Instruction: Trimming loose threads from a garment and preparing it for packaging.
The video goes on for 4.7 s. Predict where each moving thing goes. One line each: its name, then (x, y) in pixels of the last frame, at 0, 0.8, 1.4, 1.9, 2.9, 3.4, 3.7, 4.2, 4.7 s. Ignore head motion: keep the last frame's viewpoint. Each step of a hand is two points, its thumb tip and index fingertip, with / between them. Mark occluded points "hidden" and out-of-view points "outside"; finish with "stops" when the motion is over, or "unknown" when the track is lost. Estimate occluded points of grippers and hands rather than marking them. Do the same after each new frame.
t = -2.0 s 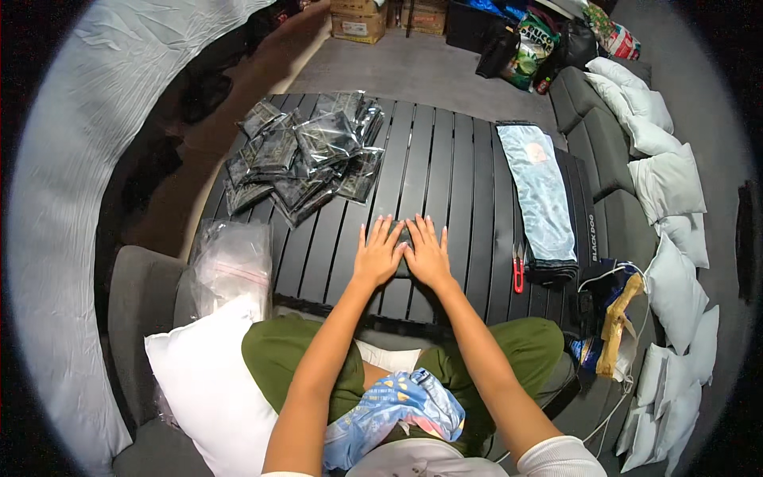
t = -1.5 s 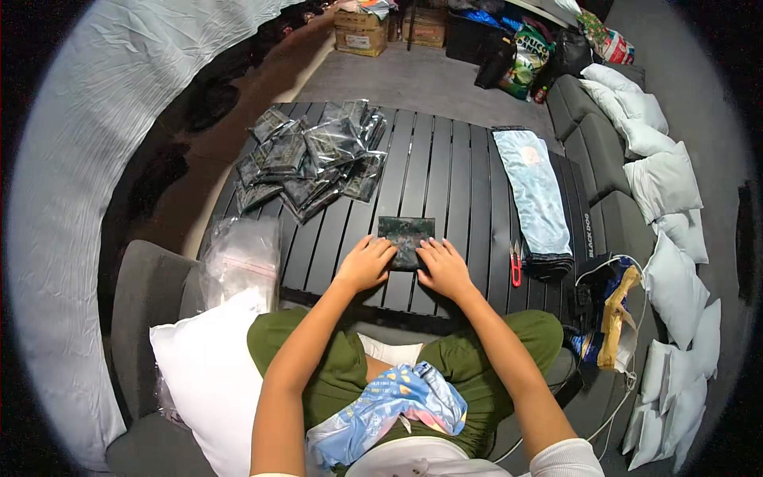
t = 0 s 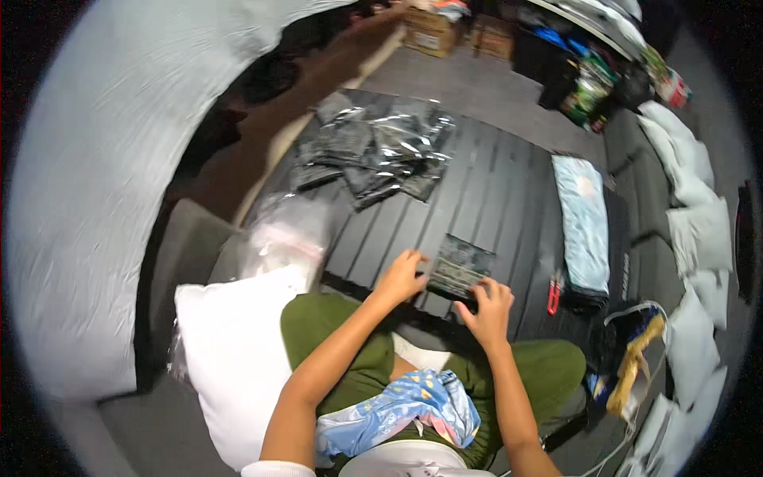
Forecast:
clear self-seal plastic bag: (286, 241) (286, 237) (329, 238) (442, 319) (421, 345) (432, 325) (439, 340) (421, 346) (428, 347)
left hand: (419, 271)/(418, 256) (285, 205)/(289, 206) (306, 178)/(309, 178) (428, 279)/(436, 279) (418, 307)/(428, 312) (415, 305)/(416, 290) (458, 343)/(443, 302) (424, 318)/(434, 307) (447, 322)/(450, 310)
right hand: (461, 306)/(471, 290) (315, 210)/(316, 190) (376, 216)/(370, 208) (484, 269)/(475, 274) (432, 330)/(438, 311) (453, 318)/(455, 316) (453, 334)/(447, 316) (429, 352)/(432, 334) (431, 350)/(435, 339)

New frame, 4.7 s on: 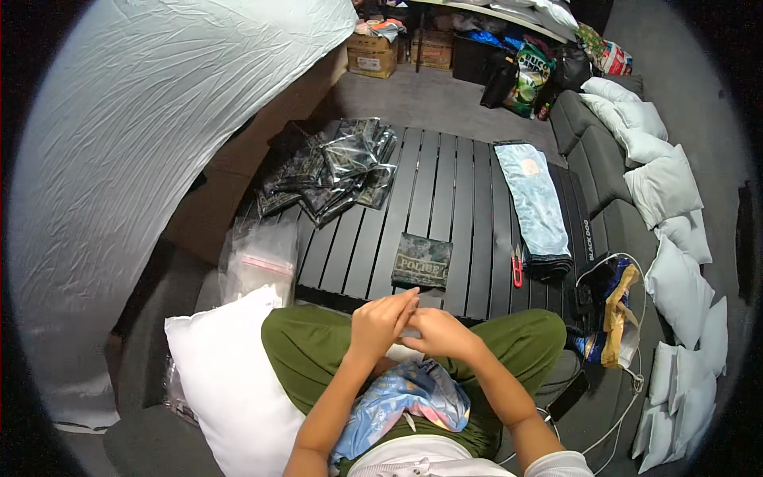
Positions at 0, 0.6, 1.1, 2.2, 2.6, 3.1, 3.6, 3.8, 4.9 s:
folded dark camouflage garment with POLICE print: (422, 262) (422, 262) (422, 262) (423, 257) (425, 258) (441, 298) (435, 313) (421, 329) (449, 299)
clear self-seal plastic bag: (403, 334) (404, 281) (399, 284) (368, 238) (369, 240) (386, 256) (392, 261) (404, 269) (412, 274)
left hand: (413, 303)/(413, 292) (403, 331)/(413, 322) (397, 325)/(405, 305) (353, 249)/(352, 225) (351, 253)/(351, 228) (362, 258)/(365, 233) (371, 264)/(376, 239) (384, 270)/(394, 246) (421, 296)/(432, 275)
right hand: (406, 335)/(408, 325) (390, 323)/(378, 289) (381, 318)/(374, 290) (426, 269)/(420, 284) (429, 270)/(426, 283) (457, 305)/(455, 299) (449, 323)/(442, 314) (444, 336)/(429, 327) (460, 307)/(445, 290)

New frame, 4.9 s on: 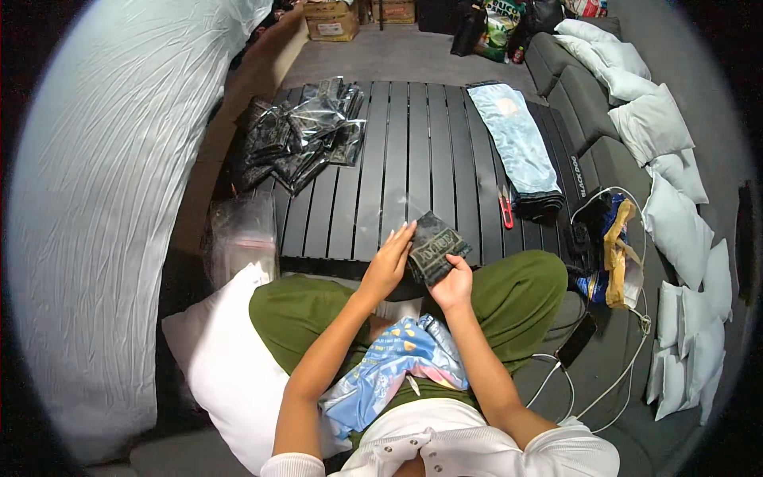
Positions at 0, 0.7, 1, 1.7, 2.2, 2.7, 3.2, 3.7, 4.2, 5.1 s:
folded dark camouflage garment with POLICE print: (436, 248) (441, 244) (436, 244) (442, 243) (436, 243) (434, 238) (445, 236) (425, 244) (399, 248) (397, 259)
clear self-seal plastic bag: (393, 227) (407, 224) (410, 224) (411, 221) (409, 222) (417, 219) (426, 217) (419, 239) (392, 248) (397, 263)
left hand: (407, 248)/(415, 225) (405, 241)/(410, 221) (405, 241)/(409, 220) (409, 244)/(413, 221) (410, 245)/(413, 223) (412, 251)/(422, 227) (418, 258)/(432, 233) (422, 262)/(432, 240) (372, 249)/(373, 234) (371, 254)/(386, 247)
right hand: (450, 256)/(433, 240) (455, 257)/(443, 241) (453, 253)/(440, 237) (458, 250)/(446, 234) (453, 248)/(436, 231) (455, 248)/(437, 232) (464, 248)/(449, 233) (442, 248)/(433, 239) (417, 273)/(409, 260) (405, 277)/(402, 261)

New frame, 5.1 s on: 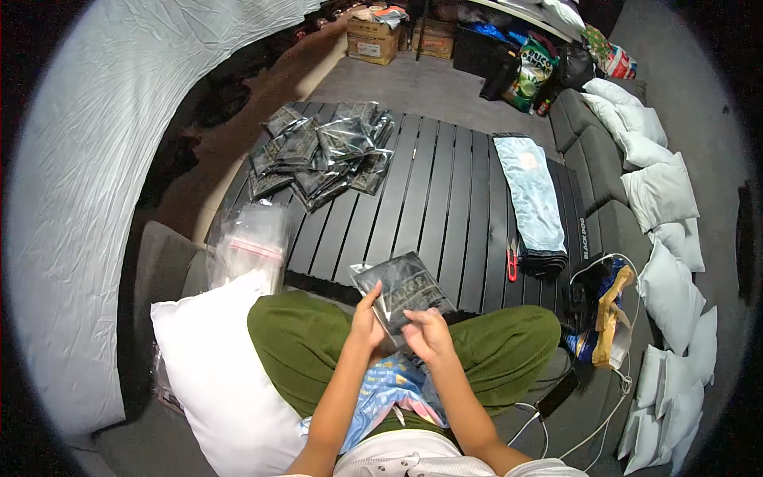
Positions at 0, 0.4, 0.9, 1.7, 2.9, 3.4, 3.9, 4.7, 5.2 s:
folded dark camouflage garment with POLICE print: (404, 295) (406, 293) (405, 301) (427, 280) (414, 273) (418, 268) (414, 264) (412, 266) (421, 269)
clear self-seal plastic bag: (402, 298) (405, 298) (406, 315) (427, 274) (414, 268) (418, 265) (414, 261) (412, 263) (421, 265)
left hand: (378, 285)/(393, 280) (388, 299)/(396, 290) (374, 326)/(394, 303) (401, 254)/(409, 246) (401, 240)/(405, 237) (389, 235)/(394, 232) (389, 236)/(387, 231) (385, 237)/(388, 235) (399, 237)/(404, 241)
right hand: (408, 312)/(407, 297) (415, 311)/(412, 301) (456, 328)/(453, 310) (461, 248)/(444, 250) (405, 231)/(407, 229) (527, 211)/(524, 211) (411, 332)/(413, 331) (424, 314)/(417, 308) (441, 232)/(441, 235)

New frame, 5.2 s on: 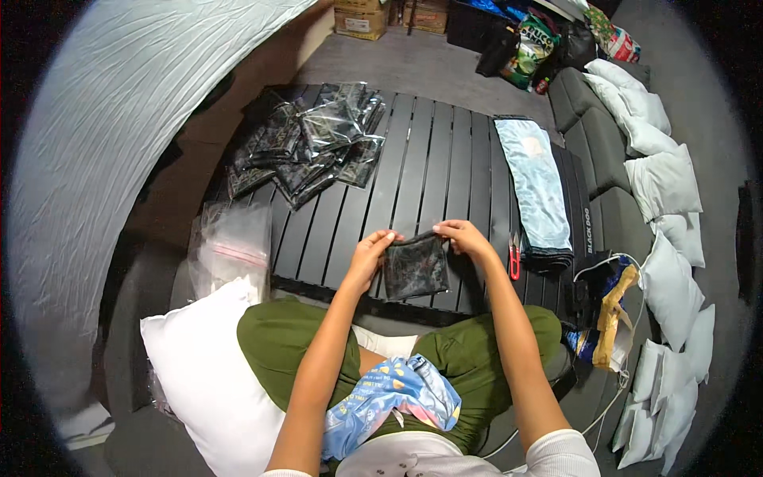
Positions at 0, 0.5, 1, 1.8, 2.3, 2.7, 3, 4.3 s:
left hand: (391, 235)/(397, 238) (384, 230)/(378, 232) (379, 225)/(380, 225) (377, 226)/(378, 225) (377, 234)/(377, 232) (376, 243)/(377, 240) (377, 247)/(377, 244) (410, 272)/(398, 247)
right hand: (437, 226)/(436, 228) (440, 231)/(437, 229) (433, 227)/(435, 226) (438, 225)/(436, 227) (442, 230)/(440, 228) (445, 241)/(442, 237) (446, 244)/(443, 241) (419, 275)/(424, 248)

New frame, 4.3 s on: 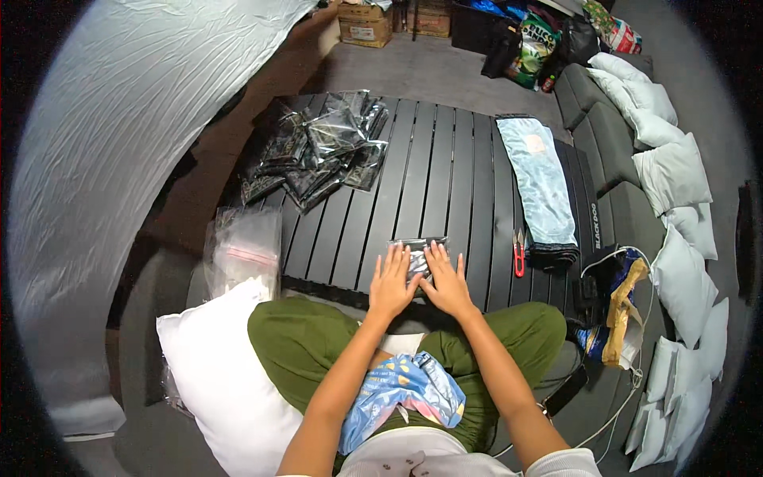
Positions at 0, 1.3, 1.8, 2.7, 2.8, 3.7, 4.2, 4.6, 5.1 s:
folded dark camouflage garment with POLICE print: (417, 265) (417, 254) (416, 255) (419, 256) (419, 256) (334, 111) stops
clear self-seal plastic bag: (417, 265) (417, 254) (416, 255) (419, 256) (419, 256) (334, 111) stops
left hand: (417, 274)/(406, 249) (418, 248)/(410, 230) (415, 255)/(411, 234) (381, 258)/(374, 249) (385, 259)/(379, 253) (277, 230)/(288, 218) (323, 255)/(329, 251) (427, 268)/(428, 265) (531, 259)/(528, 247)
right hand: (427, 276)/(431, 250) (422, 249)/(423, 230) (420, 255)/(421, 234) (465, 244)/(469, 237) (462, 248)/(465, 243) (358, 119)/(363, 114) (452, 212)/(450, 213) (525, 241)/(530, 229) (542, 233)/(544, 235)

